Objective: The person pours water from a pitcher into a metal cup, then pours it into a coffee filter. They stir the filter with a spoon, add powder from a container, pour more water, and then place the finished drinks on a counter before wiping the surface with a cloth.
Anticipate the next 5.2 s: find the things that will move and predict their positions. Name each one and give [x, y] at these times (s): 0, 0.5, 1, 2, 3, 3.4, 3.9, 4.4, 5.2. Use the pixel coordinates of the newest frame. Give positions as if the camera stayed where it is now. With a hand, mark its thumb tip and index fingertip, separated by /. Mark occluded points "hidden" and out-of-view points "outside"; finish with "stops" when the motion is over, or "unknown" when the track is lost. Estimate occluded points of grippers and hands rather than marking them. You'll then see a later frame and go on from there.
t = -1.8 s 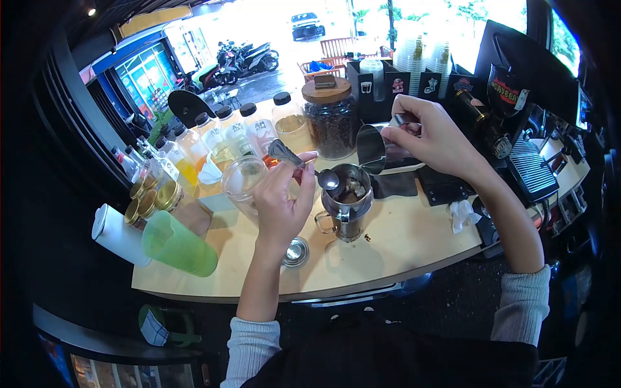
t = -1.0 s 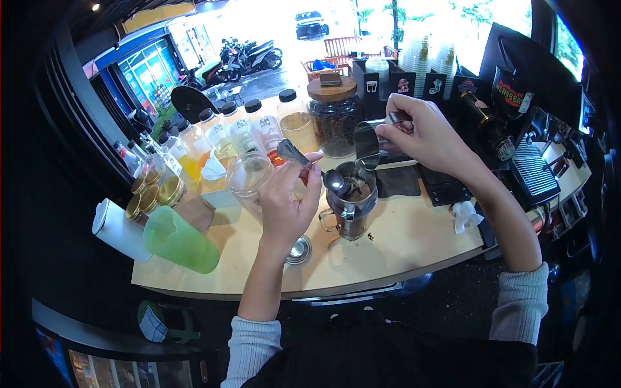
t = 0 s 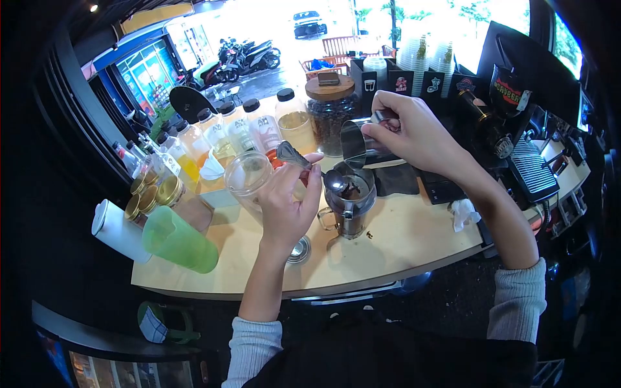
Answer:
stainless steel pitcher: [371, 143] [375, 159] [401, 157] [399, 197] stops
long metal spoon: [310, 168] [309, 166] [314, 168] [321, 176] [402, 181] [396, 172] [390, 169] [385, 162] [389, 163]
metal drip coffee filter: [350, 190] [350, 190] [350, 190] [350, 190] [353, 187] [354, 181] stops
left hand: [315, 169]/[318, 156] [312, 169]/[315, 154] [320, 170]/[320, 157] [331, 174]/[334, 167] [356, 213]/[349, 164] [352, 209]/[352, 154] [350, 210]/[354, 152] [348, 210]/[357, 151] [344, 206]/[357, 151]
right hand: [367, 129]/[382, 121] [376, 145]/[394, 138] [410, 145]/[426, 147] [417, 186]/[421, 185] [405, 183]/[402, 173] [420, 175]/[406, 176] [418, 158]/[401, 168] [412, 139]/[399, 157] [411, 134]/[400, 153]

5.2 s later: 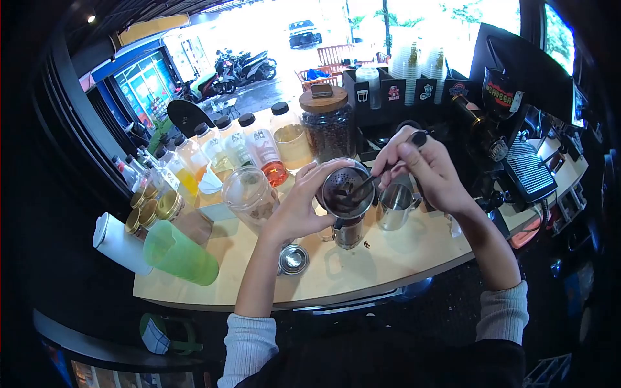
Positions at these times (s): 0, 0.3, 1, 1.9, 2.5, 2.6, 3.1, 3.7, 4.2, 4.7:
stainless steel pitcher: [395, 207] [395, 207] [395, 207] [395, 207] [396, 206] [401, 202] [384, 160] [373, 159] [371, 160] [377, 167]
long metal spoon: [379, 175] [388, 159] [407, 226] [376, 244] stops
left hand: [338, 218]/[349, 164] [337, 213]/[337, 157] [351, 207]/[325, 160] [350, 211]/[327, 163] [348, 216]/[328, 169] [349, 215]/[327, 168] [353, 217]/[335, 170] [356, 216]/[338, 171] [356, 218]/[338, 172] [350, 219]/[331, 175]
right hand: [399, 145]/[389, 165] [421, 140]/[405, 152] [425, 237]/[420, 233] [403, 246]/[392, 237] [416, 198]/[417, 205] [423, 189]/[423, 197] [398, 138]/[413, 144] [367, 146]/[384, 138] [365, 149]/[379, 138] [372, 153]/[396, 149]

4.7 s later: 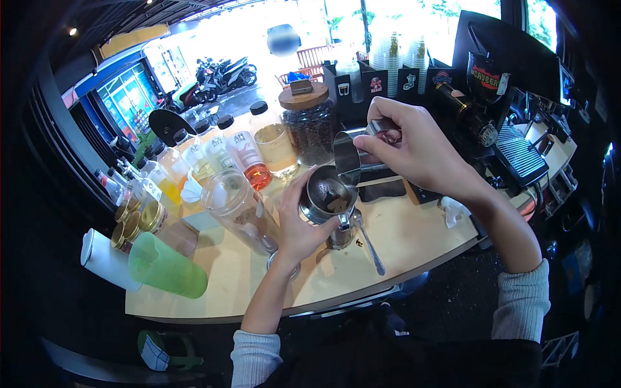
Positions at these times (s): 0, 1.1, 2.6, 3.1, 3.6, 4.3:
stainless steel pitcher: [364, 156] [361, 173] [401, 205] stops
long metal spoon: [369, 242] [369, 242] [369, 242] [369, 242] [371, 241] [408, 199]
metal drip coffee filter: [328, 194] [329, 200] [322, 179] [322, 181] [323, 185] [333, 191]
left hand: [339, 217]/[315, 170] [340, 218]/[319, 169] [336, 199]/[310, 155] [335, 201]/[309, 158] [334, 207]/[311, 162] [336, 218]/[319, 165]
right hand: [358, 141]/[384, 135] [353, 155]/[368, 141] [416, 184]/[422, 192] [416, 189]/[420, 187] [382, 256]/[374, 252] [425, 211]/[416, 199]

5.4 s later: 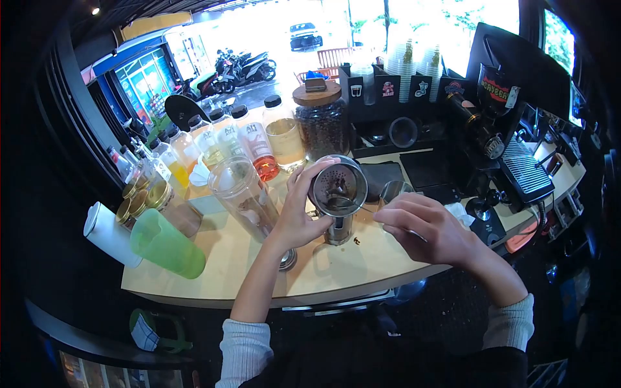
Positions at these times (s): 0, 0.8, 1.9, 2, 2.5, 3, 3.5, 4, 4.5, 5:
stainless steel pitcher: [392, 197] [392, 197] [394, 203] [394, 203] [392, 160] [347, 151] [340, 155] [346, 149] [351, 149] [358, 147]
long metal spoon: [380, 216] [393, 222] [369, 238] stops
metal drip coffee filter: [338, 187] [318, 182] [324, 192] [324, 190] [327, 192] [333, 194] [333, 197] [331, 193] [327, 187] [327, 184]
left hand: [332, 212]/[329, 163] [330, 205]/[303, 155] [326, 214]/[309, 167] [326, 213]/[309, 166] [335, 213]/[310, 169] [341, 211]/[317, 169] [337, 211]/[316, 170] [337, 211]/[314, 170] [333, 208]/[312, 163] [333, 206]/[313, 161]
right hand: [388, 227]/[383, 215] [409, 236]/[399, 224] [417, 195]/[413, 198] [418, 200]/[416, 206] [418, 144]/[425, 152] [350, 137]/[373, 130] [335, 141]/[350, 130] [339, 134]/[356, 122] [346, 135]/[361, 124] [349, 130]/[372, 122]

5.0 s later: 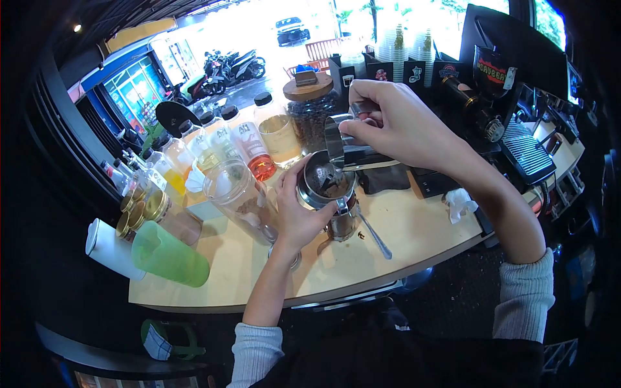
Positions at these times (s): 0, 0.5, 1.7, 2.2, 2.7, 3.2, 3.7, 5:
stainless steel pitcher: [356, 142] [358, 146] [357, 148] [355, 153] [360, 142] [360, 144] [365, 135] [403, 179]
left hand: [334, 203]/[310, 158] [334, 204]/[312, 158] [333, 206]/[310, 161] [333, 207]/[310, 161] [327, 195]/[306, 148] [332, 194]/[308, 144] [329, 194]/[309, 145] [331, 194]/[311, 156]
right hand: [345, 123]/[369, 113] [354, 132]/[367, 118] [352, 136]/[365, 123] [352, 139]/[365, 127] [352, 126]/[368, 113] [348, 126]/[373, 110] [360, 120]/[369, 106] [425, 160]/[431, 171]

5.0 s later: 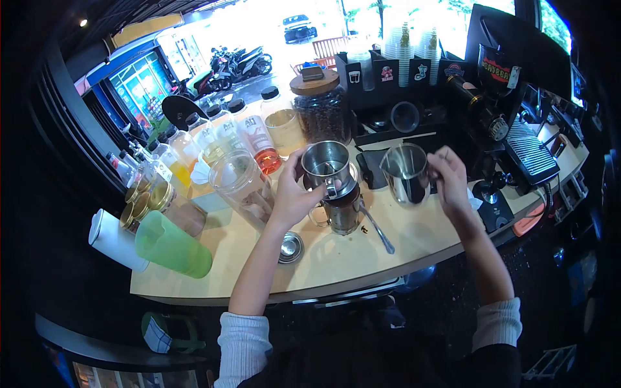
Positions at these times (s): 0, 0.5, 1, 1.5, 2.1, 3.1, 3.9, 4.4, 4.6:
stainless steel pitcher: [407, 173] [399, 191] [395, 192] [395, 192] [395, 192] [395, 192] [394, 193] stops
metal drip coffee filter: [328, 169] [322, 159] [304, 173] [277, 238] [284, 245] stops
left hand: [335, 186]/[316, 148] [332, 174]/[308, 138] [318, 190]/[286, 155] [294, 248]/[260, 225] [288, 263]/[261, 233] [314, 204]/[322, 218] [305, 198]/[317, 210] [307, 210]/[319, 224] [304, 211]/[316, 227]
right hand: [429, 155]/[434, 166] [420, 183]/[423, 191] [417, 188]/[415, 194] [417, 189]/[415, 195] [416, 191]/[414, 198] [414, 192]/[411, 198] [414, 191]/[412, 198] [408, 168]/[413, 169] [402, 175]/[407, 171]

